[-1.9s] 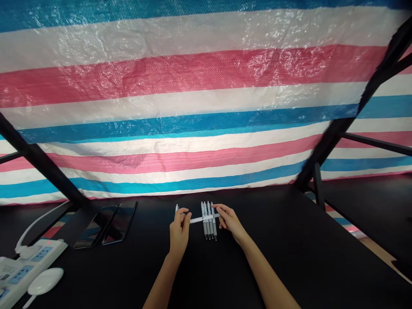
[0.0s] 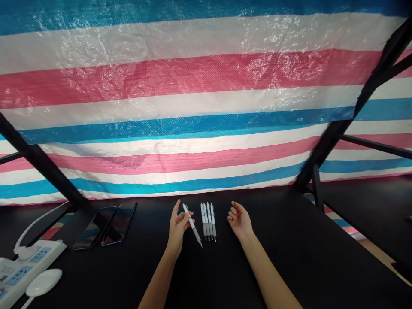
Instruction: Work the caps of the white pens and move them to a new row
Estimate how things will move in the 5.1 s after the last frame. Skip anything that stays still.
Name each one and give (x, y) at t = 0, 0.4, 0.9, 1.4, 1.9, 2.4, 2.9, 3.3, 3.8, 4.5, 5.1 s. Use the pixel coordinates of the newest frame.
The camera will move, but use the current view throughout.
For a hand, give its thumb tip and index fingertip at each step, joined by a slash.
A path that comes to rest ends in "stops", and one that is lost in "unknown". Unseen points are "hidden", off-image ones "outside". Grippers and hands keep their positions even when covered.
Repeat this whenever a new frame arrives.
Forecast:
white pen with grey grip: (192, 225) (193, 224) (195, 226) (187, 224) (174, 219) stops
white pen with grey grip: (213, 221) (213, 221) (213, 221) (213, 221) (213, 221) (213, 221) (213, 221) (213, 222) (217, 222) (214, 224) (206, 215)
left hand: (188, 211)/(180, 200) (188, 211)/(183, 201) (191, 213)/(187, 204) (185, 209)/(176, 207) (176, 213)/(172, 210) (179, 216)/(180, 210) (181, 217)/(181, 213) (182, 215)/(181, 212) (182, 214)/(182, 211) (198, 220)/(199, 208) (193, 217)/(194, 217)
right hand: (234, 202)/(233, 203) (234, 202)/(234, 203) (234, 202)/(234, 203) (234, 202)/(234, 204) (234, 202)/(234, 203) (225, 204)/(223, 206) (218, 208)/(217, 213) (214, 220)/(212, 221) (217, 221)/(215, 222) (217, 224)/(213, 221) (218, 211)/(213, 211)

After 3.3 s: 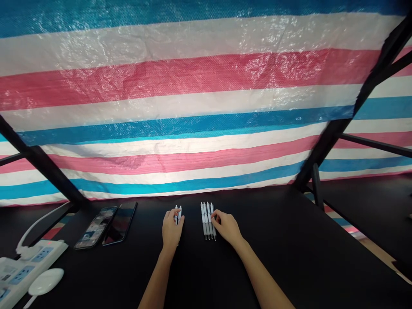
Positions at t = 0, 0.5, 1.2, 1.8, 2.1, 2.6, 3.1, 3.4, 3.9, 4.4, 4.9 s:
white pen with grey grip: (213, 221) (216, 222) (214, 223) (205, 214) (206, 217) (206, 216) (205, 214) (207, 215) (205, 218) (205, 215) (205, 213)
left hand: (182, 215)/(181, 212) (182, 213)/(182, 211) (198, 219)/(199, 207) (193, 216)/(193, 217) (194, 217)/(191, 229) (195, 216)/(192, 230) (192, 215)/(193, 220) (194, 218)/(196, 217) (192, 217)/(193, 223) (188, 214)/(191, 218) (189, 215)/(193, 218)
right hand: (214, 220)/(212, 221) (217, 220)/(215, 222) (216, 223)/(212, 220) (218, 210)/(213, 211) (217, 212)/(212, 213) (219, 208)/(212, 207) (217, 208)/(211, 203) (218, 208)/(213, 204) (214, 208)/(211, 209) (217, 206)/(213, 206) (219, 205)/(215, 205)

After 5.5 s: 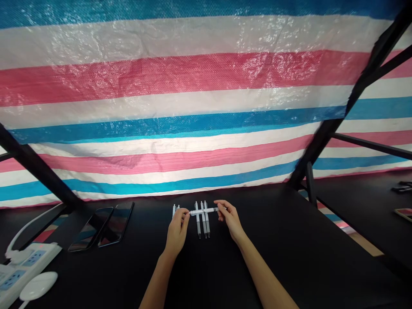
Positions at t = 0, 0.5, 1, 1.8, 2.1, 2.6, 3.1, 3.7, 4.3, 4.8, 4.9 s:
white pen with grey grip: (203, 210) (194, 212) (190, 208) (193, 211) (195, 212) (204, 212) stops
left hand: (187, 214)/(190, 215) (179, 210)/(184, 212) (171, 208)/(177, 212) (178, 209)/(183, 215) (181, 209)/(185, 216) (190, 213)/(193, 220) (188, 211)/(190, 217) (188, 211)/(191, 217) (192, 215)/(193, 214) stops

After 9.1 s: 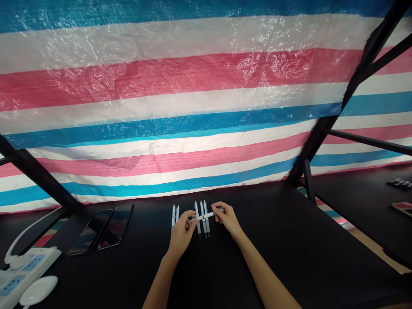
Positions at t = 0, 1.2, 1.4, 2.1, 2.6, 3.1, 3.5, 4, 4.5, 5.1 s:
white pen with grey grip: (205, 216) (204, 215) (205, 214) (192, 214) (184, 229) (188, 234) (187, 233) (187, 236) (189, 233) (172, 217)
left hand: (195, 218)/(196, 214) (192, 216)/(192, 211) (192, 216)/(192, 211) (181, 209)/(175, 202) (180, 208)/(179, 202) (186, 210)/(186, 202) (185, 209)/(186, 203) (187, 210)/(189, 206) (186, 209)/(185, 203) (178, 211)/(171, 204)
right hand: (212, 206)/(211, 208) (212, 206)/(210, 209) (212, 206)/(209, 209) (197, 221)/(192, 215) (208, 207)/(205, 211) (211, 205)/(209, 208) (210, 206)/(207, 211) (208, 208)/(207, 212) (207, 210)/(205, 215) (207, 212)/(205, 217)

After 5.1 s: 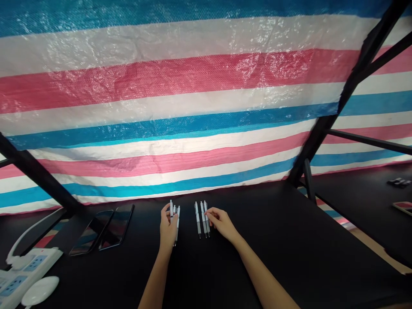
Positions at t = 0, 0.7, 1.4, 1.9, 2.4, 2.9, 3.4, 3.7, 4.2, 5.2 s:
white pen with grey grip: (198, 220) (198, 220) (197, 219) (198, 206) (197, 211) (200, 216) stops
left hand: (178, 212)/(171, 204) (178, 221)/(180, 207) (181, 218)/(183, 211) (186, 214)/(183, 200) (184, 213)/(184, 204) (191, 216)/(193, 213) (191, 216)/(193, 221) (187, 212)/(190, 211) (190, 213)/(191, 225) (185, 213)/(186, 226)
right hand: (207, 213)/(205, 217) (207, 219)/(205, 221) (198, 227)/(202, 232) (207, 210)/(208, 220) (211, 207)/(211, 217) (213, 205)/(216, 219) (216, 205)/(223, 219) (215, 206)/(220, 219) (216, 204)/(224, 217) (215, 205)/(224, 217)

